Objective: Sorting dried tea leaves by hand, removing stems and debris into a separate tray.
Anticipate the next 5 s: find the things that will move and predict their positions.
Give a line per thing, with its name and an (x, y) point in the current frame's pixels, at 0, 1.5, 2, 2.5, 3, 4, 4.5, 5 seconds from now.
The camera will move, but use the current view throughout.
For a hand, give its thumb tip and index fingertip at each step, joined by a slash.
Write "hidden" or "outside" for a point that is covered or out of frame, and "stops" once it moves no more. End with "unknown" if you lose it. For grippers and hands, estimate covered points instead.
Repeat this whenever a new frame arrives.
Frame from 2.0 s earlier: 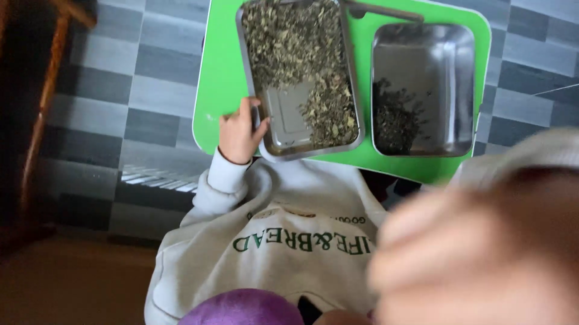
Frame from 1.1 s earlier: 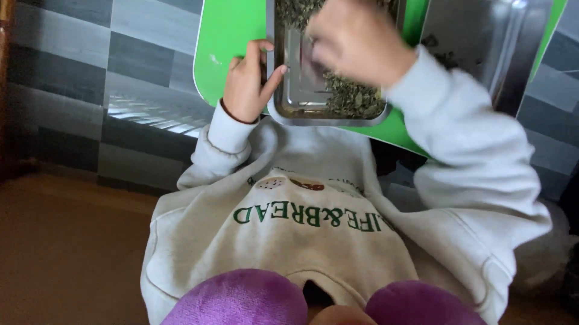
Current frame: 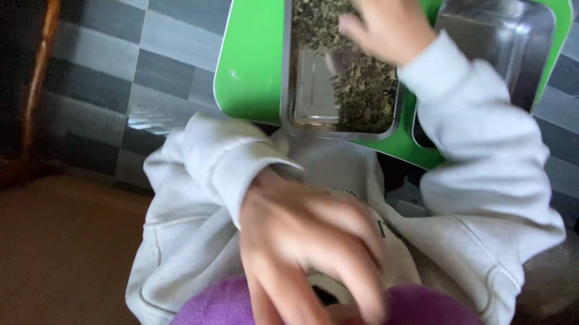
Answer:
small clump of dried tea leaves: hidden hidden (334, 68) (323, 98) stops

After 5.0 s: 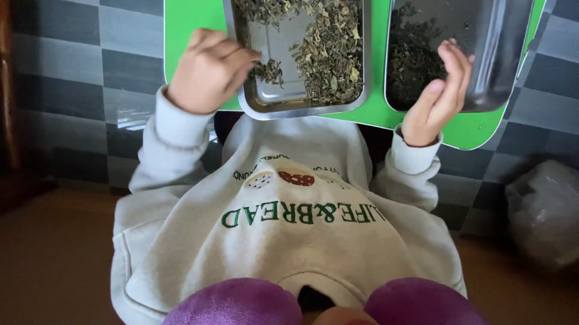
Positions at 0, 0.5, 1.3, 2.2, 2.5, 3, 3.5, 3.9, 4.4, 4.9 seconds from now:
left hand: (251, 57)/(257, 59) (279, 78)/(276, 71) (258, 71)/(252, 64) (283, 69)/(284, 69) (277, 69)/(283, 67) (274, 70)/(281, 69) (301, 101)/(297, 104) (340, 144)/(329, 137) (262, 62)/(265, 59) (255, 57)/(267, 50)
right hand: (442, 84)/(440, 49) (349, 88)/(344, 84) (288, 74)/(294, 78) (311, 72)/(313, 72) (314, 71)/(317, 71) (326, 71)/(327, 71) (337, 91)/(329, 81) (330, 115)/(323, 125) (488, 70)/(473, 72) (438, 84)/(428, 88)

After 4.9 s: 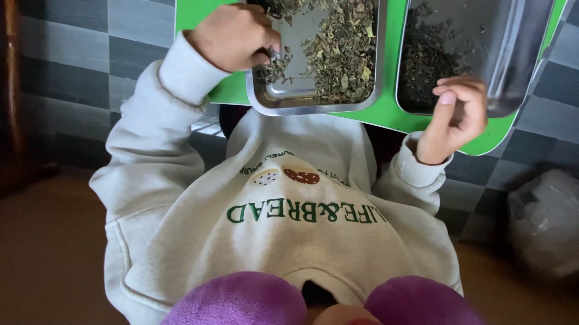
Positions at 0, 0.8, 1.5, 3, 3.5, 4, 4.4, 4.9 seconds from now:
left hand: (266, 55)/(278, 48) (265, 58)/(281, 54) (286, 51)/(276, 49) (253, 74)/(242, 71) (266, 65)/(263, 67) (262, 71)/(266, 70) (265, 74)/(265, 69) (258, 65)/(268, 63)
right hand: (451, 90)/(441, 94) (426, 100)/(415, 102) (423, 100)/(412, 104) (409, 75)/(409, 64) (274, 91)/(276, 74) (292, 83)/(296, 72) (292, 90)/(297, 79) (295, 96)/(299, 89)

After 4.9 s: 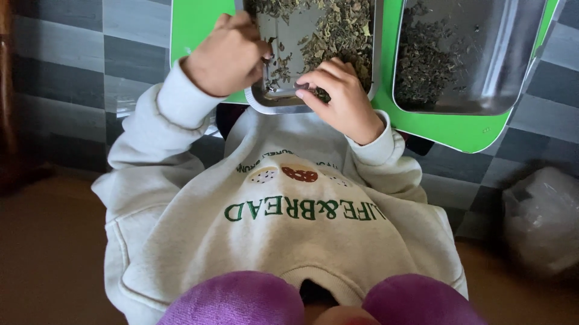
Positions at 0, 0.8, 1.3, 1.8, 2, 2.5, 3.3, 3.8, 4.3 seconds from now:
left hand: (259, 61)/(269, 58) (261, 85)/(250, 74) (334, 112)/(336, 91) (273, 69)/(287, 74) (271, 68)/(282, 73) (281, 81)/(284, 81) (326, 156)/(313, 151) (258, 42)/(245, 42) (227, 24)/(216, 10)
right hand: (297, 91)/(301, 84) (292, 72)/(292, 69) (321, 77)/(310, 79) (505, 74)/(524, 47) (482, 65)/(492, 40) (476, 82)/(469, 73) (317, 121)/(311, 138) (499, 99)/(475, 101) (247, 136)/(242, 56)

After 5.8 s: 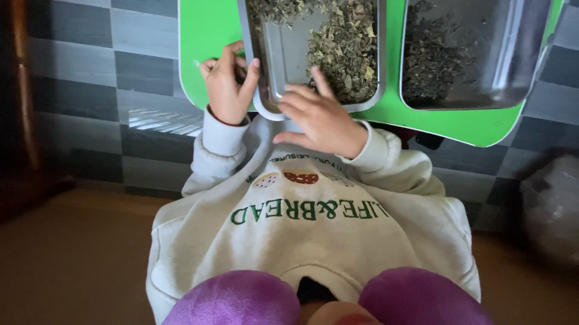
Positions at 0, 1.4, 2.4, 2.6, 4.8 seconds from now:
left hand: (257, 60)/(246, 47) (259, 64)/(247, 51) (258, 60)/(245, 46) (259, 61)/(245, 47) outside/(305, 1)
right hand: (276, 144)/(279, 109) (281, 102)/(304, 39) (306, 122)/(321, 94) (303, 124)/(315, 93) (317, 126)/(317, 102)

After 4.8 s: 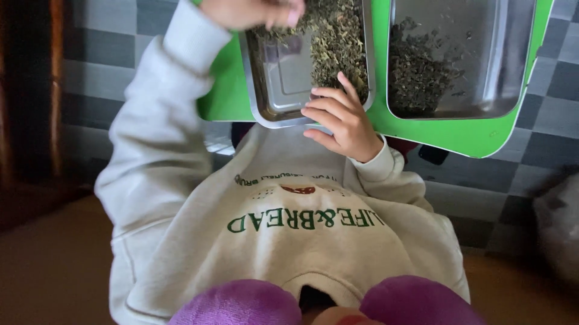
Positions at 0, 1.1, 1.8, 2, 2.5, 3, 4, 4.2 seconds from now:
small clump of dried tea leaves: (279, 32) (279, 83) stops
left hand: (301, 17)/(293, 23) (272, 77)/(285, 68) (301, 108)/(311, 111) (302, 108)/(306, 109) (284, 94)/(288, 83) (282, 83)/(278, 79) (263, 72)/(262, 64) (264, 73)/(265, 63)
right hand: (303, 133)/(304, 111) (293, 109)/(299, 104) (311, 87)/(293, 92) (311, 85)/(293, 89) (449, 70)/(437, 51) (386, 109)/(375, 99) (444, 95)/(435, 67) (450, 96)/(439, 75)

